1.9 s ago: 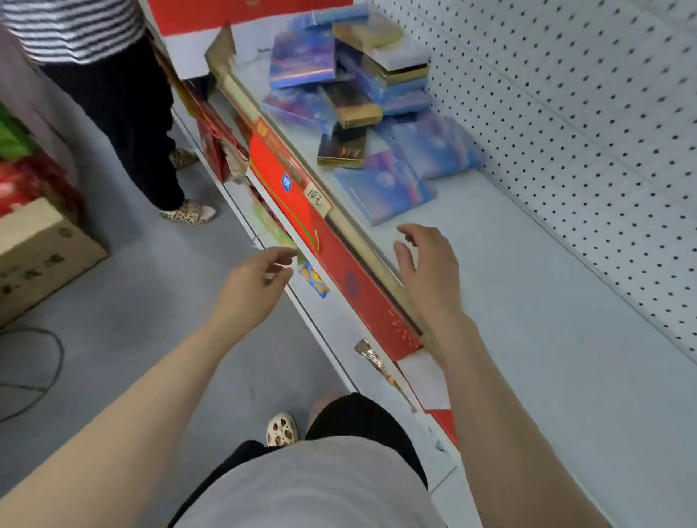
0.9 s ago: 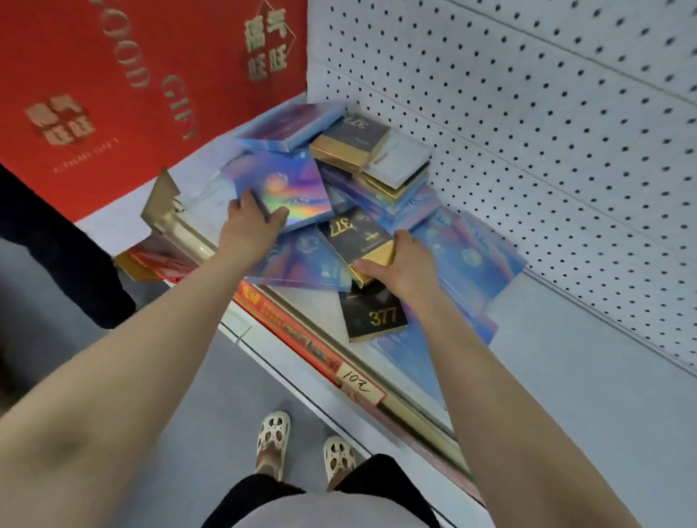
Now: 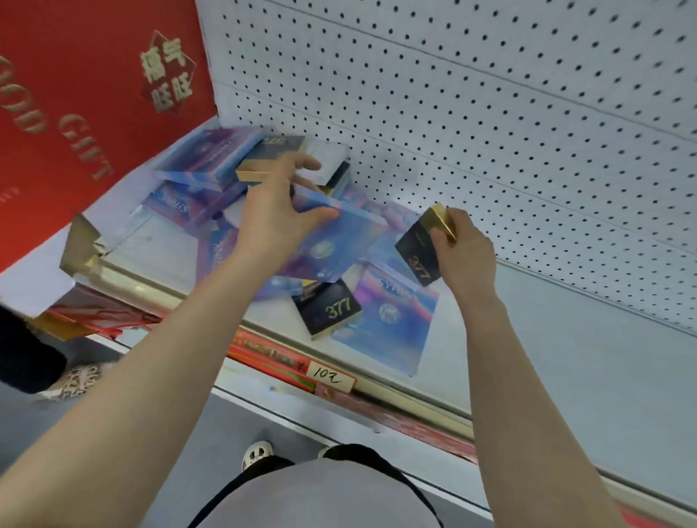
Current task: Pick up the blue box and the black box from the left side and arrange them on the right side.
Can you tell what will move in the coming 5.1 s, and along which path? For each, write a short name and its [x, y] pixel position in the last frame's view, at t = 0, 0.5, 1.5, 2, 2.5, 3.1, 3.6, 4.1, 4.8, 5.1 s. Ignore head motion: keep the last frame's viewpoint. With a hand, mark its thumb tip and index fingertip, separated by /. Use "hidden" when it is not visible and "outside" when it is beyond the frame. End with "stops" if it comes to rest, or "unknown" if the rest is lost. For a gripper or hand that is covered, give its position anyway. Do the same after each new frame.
blue holographic SYRINX box: [327, 240] [346, 229] [365, 208] [447, 338] outside outside outside outside outside outside
black and gold 377 box: [425, 245] [424, 239] [458, 247] [558, 449] outside outside outside outside outside outside
left hand: [336, 212]/[318, 173] [340, 208]/[324, 185] [349, 228]/[338, 213] [421, 296]/[421, 311] outside outside outside outside outside outside
right hand: [440, 228]/[444, 215] [427, 244]/[438, 229] [474, 259]/[477, 258] [574, 484]/[563, 488] outside outside outside outside outside outside

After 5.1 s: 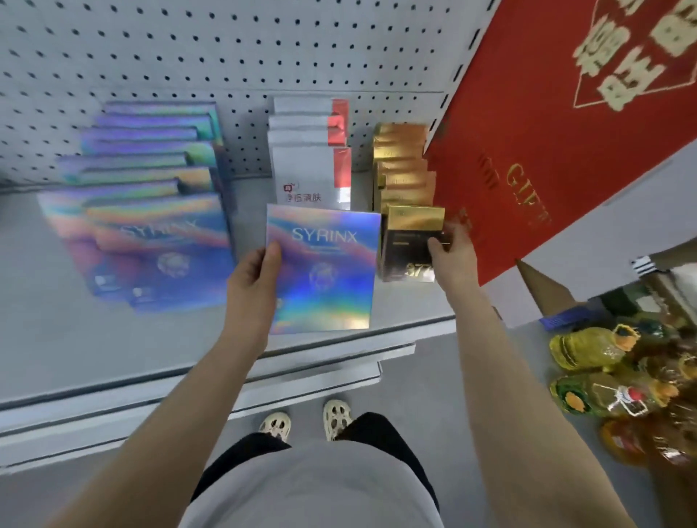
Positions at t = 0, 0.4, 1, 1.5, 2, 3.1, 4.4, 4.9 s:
blue holographic SYRINX box: [322, 269] [312, 268] [147, 269] [143, 273] [151, 268] stops
left hand: [275, 246]/[282, 273] [260, 253]/[271, 280] [161, 320]/[99, 293] [158, 318]/[95, 289] outside outside unknown
right hand: [433, 240]/[438, 226] [356, 206]/[357, 198] [178, 246]/[163, 219] [182, 244]/[174, 215] [80, 331]/[66, 310] outside unknown

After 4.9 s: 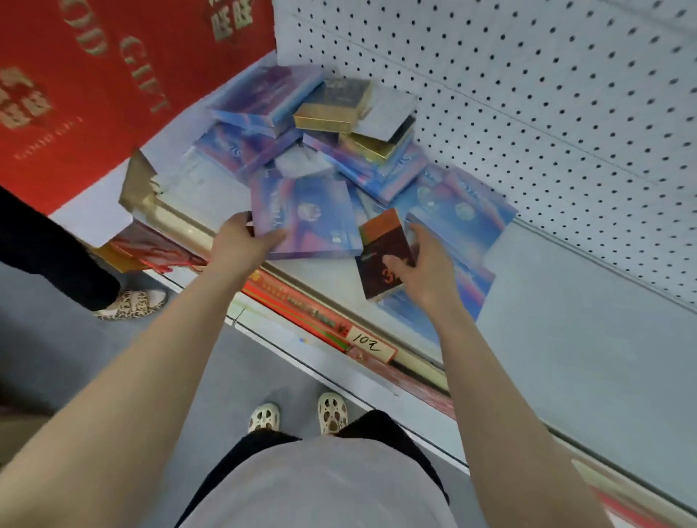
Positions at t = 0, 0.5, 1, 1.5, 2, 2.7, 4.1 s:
blue holographic SYRINX box: [305, 214] [322, 221] [338, 220] [418, 349] outside outside outside
black and gold 377 box: [384, 255] [422, 233] [458, 252] [535, 459] outside outside outside
left hand: [288, 229]/[262, 222] [308, 206]/[291, 174] [314, 235]/[305, 210] [393, 317]/[398, 309] outside outside outside
right hand: [385, 258]/[406, 229] [434, 239]/[445, 237] [452, 274]/[475, 271] [561, 511]/[554, 496] outside outside outside

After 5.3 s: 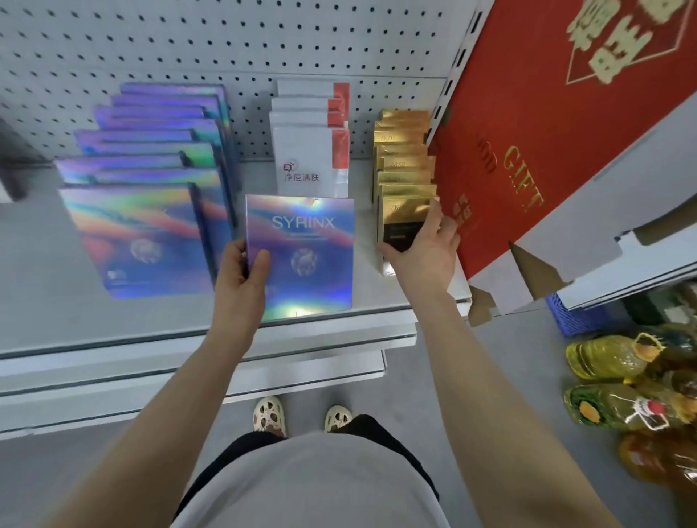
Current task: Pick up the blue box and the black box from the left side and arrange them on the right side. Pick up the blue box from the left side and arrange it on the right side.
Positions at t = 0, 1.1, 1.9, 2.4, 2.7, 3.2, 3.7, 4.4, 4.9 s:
blue holographic SYRINX box: [302, 257] [170, 255] [163, 256] [179, 254] stops
left hand: [266, 253]/[264, 247] [166, 306]/[114, 283] [143, 306]/[105, 275] outside outside outside outside outside outside
right hand: [379, 245]/[435, 205] [191, 219]/[190, 194] [176, 221]/[174, 194] outside outside outside outside outside outside

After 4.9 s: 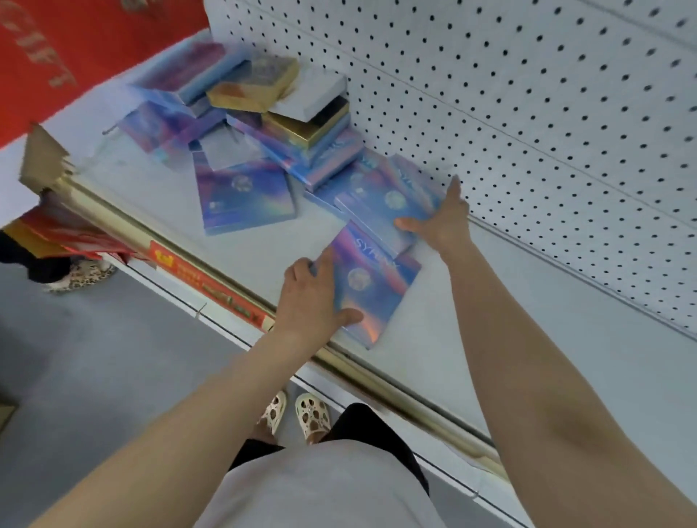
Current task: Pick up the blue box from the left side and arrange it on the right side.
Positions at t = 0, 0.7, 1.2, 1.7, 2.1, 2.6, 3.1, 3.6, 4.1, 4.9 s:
blue holographic SYRINX box: [365, 283] [363, 275] [470, 364] outside outside outside outside outside outside outside
blue holographic SYRINX box: [392, 204] [493, 297] outside outside outside outside outside outside outside outside
left hand: [360, 315]/[326, 246] [336, 263]/[333, 257] [450, 315]/[449, 331] outside outside outside outside outside outside outside
right hand: [397, 221]/[459, 184] [536, 320]/[535, 315] outside outside outside outside outside outside outside outside

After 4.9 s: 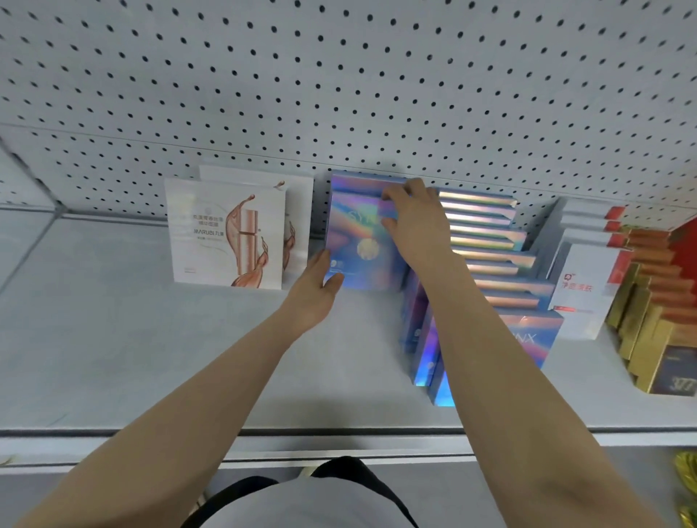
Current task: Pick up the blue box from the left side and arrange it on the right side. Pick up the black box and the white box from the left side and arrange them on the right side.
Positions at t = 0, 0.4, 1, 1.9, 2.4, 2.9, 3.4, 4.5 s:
blue holographic SYRINX box: [367, 242] [366, 242] [337, 257] hidden hidden hidden hidden hidden
left hand: [338, 272]/[326, 248] [337, 269]/[331, 242] [81, 374]/[99, 358] outside outside outside outside outside
right hand: [390, 219]/[391, 196] [391, 219]/[388, 198] [211, 323]/[205, 308] outside outside outside outside outside

